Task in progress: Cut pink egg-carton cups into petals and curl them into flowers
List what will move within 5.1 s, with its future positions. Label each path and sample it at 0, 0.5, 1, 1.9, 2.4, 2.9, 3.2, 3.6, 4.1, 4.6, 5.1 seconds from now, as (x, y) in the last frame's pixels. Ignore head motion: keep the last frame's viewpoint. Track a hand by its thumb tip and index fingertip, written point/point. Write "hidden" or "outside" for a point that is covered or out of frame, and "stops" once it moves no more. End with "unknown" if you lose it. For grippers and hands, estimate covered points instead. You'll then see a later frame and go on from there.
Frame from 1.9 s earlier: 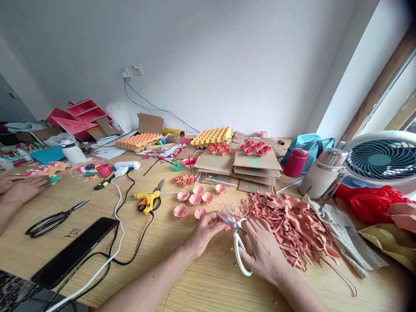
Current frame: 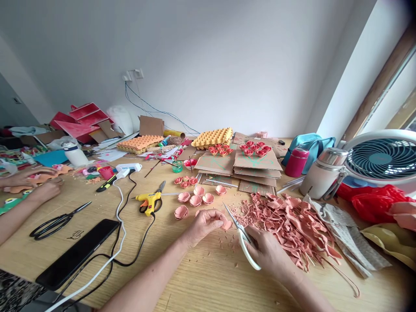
white-handled scissors: (240, 231) (239, 233) (239, 236) (239, 231) (250, 218) (254, 217) (254, 217) (255, 218) (252, 221) (237, 232) (234, 230)
pink egg-carton petal cup: (225, 223) (224, 223) (222, 225) (224, 225) (229, 241) (232, 233) (233, 226) (234, 228) (233, 226) (219, 210) (217, 211)
left hand: (226, 223)/(226, 226) (223, 221)/(224, 223) (223, 221)/(226, 224) (223, 222)/(223, 227) (232, 240)/(232, 228) (239, 249)/(240, 222) (235, 236)/(236, 216) (233, 234)/(237, 230) (233, 233)/(231, 230) (218, 214)/(215, 211) (218, 214)/(214, 210)
right hand: (241, 240)/(252, 248) (241, 242)/(247, 250) (242, 249)/(248, 252) (240, 241)/(252, 250) (239, 238)/(242, 230) (242, 232)/(243, 225) (241, 233)/(243, 224) (238, 236)/(244, 227) (237, 237)/(243, 232) (234, 240)/(243, 251) (231, 243)/(238, 252)

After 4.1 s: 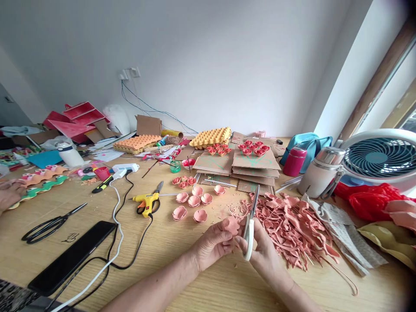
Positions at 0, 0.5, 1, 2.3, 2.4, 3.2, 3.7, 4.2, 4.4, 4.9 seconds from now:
white-handled scissors: (251, 221) (236, 233) (233, 231) (234, 234) (234, 234) (233, 233) (247, 218) (256, 216) (256, 215) (251, 216)
pink egg-carton petal cup: (232, 226) (218, 211) (216, 211) (220, 216) (220, 216) (218, 214) (226, 220) (234, 225) (234, 226) (218, 208)
left hand: (232, 234)/(230, 230) (217, 215)/(214, 212) (216, 214)/(213, 211) (224, 221)/(223, 222) (224, 222)/(221, 223) (219, 217)/(217, 215) (233, 231)/(225, 231) (233, 231)/(228, 235) (227, 223)/(227, 233) (219, 212)/(215, 216)
right hand: (236, 238)/(242, 232) (233, 240)/(242, 252) (230, 243)/(238, 253) (231, 243)/(235, 249) (231, 243)/(237, 250) (231, 243)/(241, 254) (238, 234)/(239, 231) (241, 232)/(244, 224) (241, 232)/(245, 224) (252, 220)/(244, 231)

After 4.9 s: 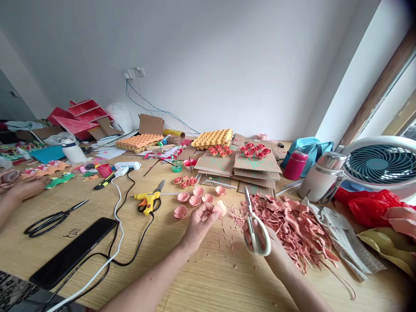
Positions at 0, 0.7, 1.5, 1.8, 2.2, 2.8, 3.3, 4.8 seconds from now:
white-handled scissors: (252, 218) (252, 221) (271, 265) (281, 271) (251, 244) (302, 299) (337, 295) (337, 295)
pink egg-carton petal cup: (220, 208) (211, 203) (195, 198) (208, 207) (231, 219) (197, 197) (197, 197) (184, 197)
left hand: (221, 212)/(217, 216) (214, 208)/(210, 213) (199, 201)/(196, 204) (205, 212)/(207, 212) (223, 218)/(224, 221) (197, 200)/(195, 201) (199, 201)/(197, 202) (183, 193)/(182, 195)
right hand: (253, 221)/(245, 232) (252, 223)/(246, 236) (277, 277)/(286, 286) (284, 280)/(283, 292) (260, 250)/(248, 259) outside/(311, 309) (338, 273)/(333, 276) outside

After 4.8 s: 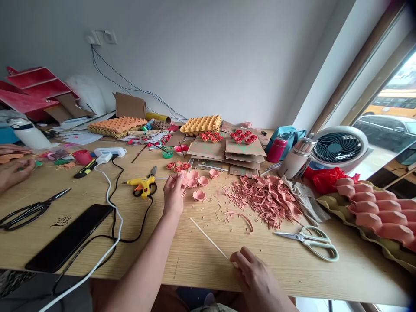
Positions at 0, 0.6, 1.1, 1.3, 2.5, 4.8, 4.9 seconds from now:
pink egg-carton petal cup: (184, 179) (184, 178) (186, 179) (186, 179) (204, 186) (221, 210) (220, 209)
thin wooden stick: (213, 243) (225, 228) (239, 205) (235, 206) (253, 205) (247, 184) (247, 184)
small pink carton clippings: (233, 198) (233, 198) (242, 195) (245, 192) (245, 192) hidden hidden
left hand: (183, 174)/(181, 177) (183, 175)/(181, 177) (184, 176)/(182, 177) (185, 176)/(183, 177) (207, 185)/(204, 188) (223, 215)/(224, 204) (224, 215)/(223, 202)
right hand: (237, 267)/(230, 271) (242, 243)/(236, 246) (246, 215)/(241, 215) (244, 219)/(240, 220) (261, 217)/(259, 220) unknown

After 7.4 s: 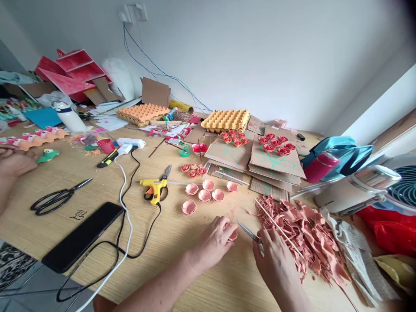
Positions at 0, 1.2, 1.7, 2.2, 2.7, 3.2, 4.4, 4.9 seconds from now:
white-handled scissors: (256, 240) (248, 226) (247, 226) (248, 226) (248, 226) (248, 226) (261, 226) (263, 225)
pink egg-carton petal cup: (231, 232) (213, 214) stops
thin wooden stick: (275, 223) (275, 223) (275, 223) (270, 215) (272, 217) (267, 224) (265, 234) (268, 237)
left hand: (232, 243)/(238, 234) (173, 202)/(170, 191) (161, 203)/(159, 193) (161, 202)/(158, 192) (167, 202)/(167, 191) (216, 220)/(218, 209) (215, 222)/(220, 210) (217, 224)/(222, 208)
right hand: (258, 239)/(258, 241) (251, 228)/(252, 226) (253, 229)/(252, 229) (266, 224)/(265, 226) (276, 220)/(274, 223) (262, 228)/(262, 226) (264, 237)/(269, 242) (267, 236)/(275, 245)

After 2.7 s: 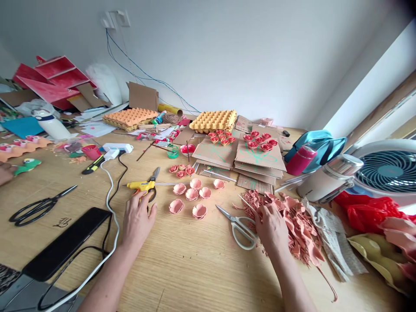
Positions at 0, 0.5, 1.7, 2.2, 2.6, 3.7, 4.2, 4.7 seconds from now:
white-handled scissors: (234, 220) (234, 220) (246, 219) (247, 218) (250, 214) (250, 220) stops
pink egg-carton petal cup: (200, 211) (200, 211) (200, 211) (200, 211) (200, 211) (201, 212) (201, 210) (218, 221)
thin wooden stick: (254, 209) (247, 214) (249, 223) (251, 222) (254, 220) (228, 235) (228, 236) (233, 230)
left hand: (155, 203)/(154, 192) (202, 216)/(204, 206) (203, 219)/(207, 207) (205, 221)/(209, 205) (203, 218)/(204, 213) (199, 218)/(202, 222) (197, 216)/(200, 221) (209, 228)/(216, 231)
right hand: (260, 212)/(259, 215) (247, 221)/(248, 219) (250, 230)/(254, 234) (252, 228)/(259, 236) (255, 226)/(261, 230) (229, 237)/(226, 242) (229, 238)/(227, 247) (236, 232)/(230, 230)

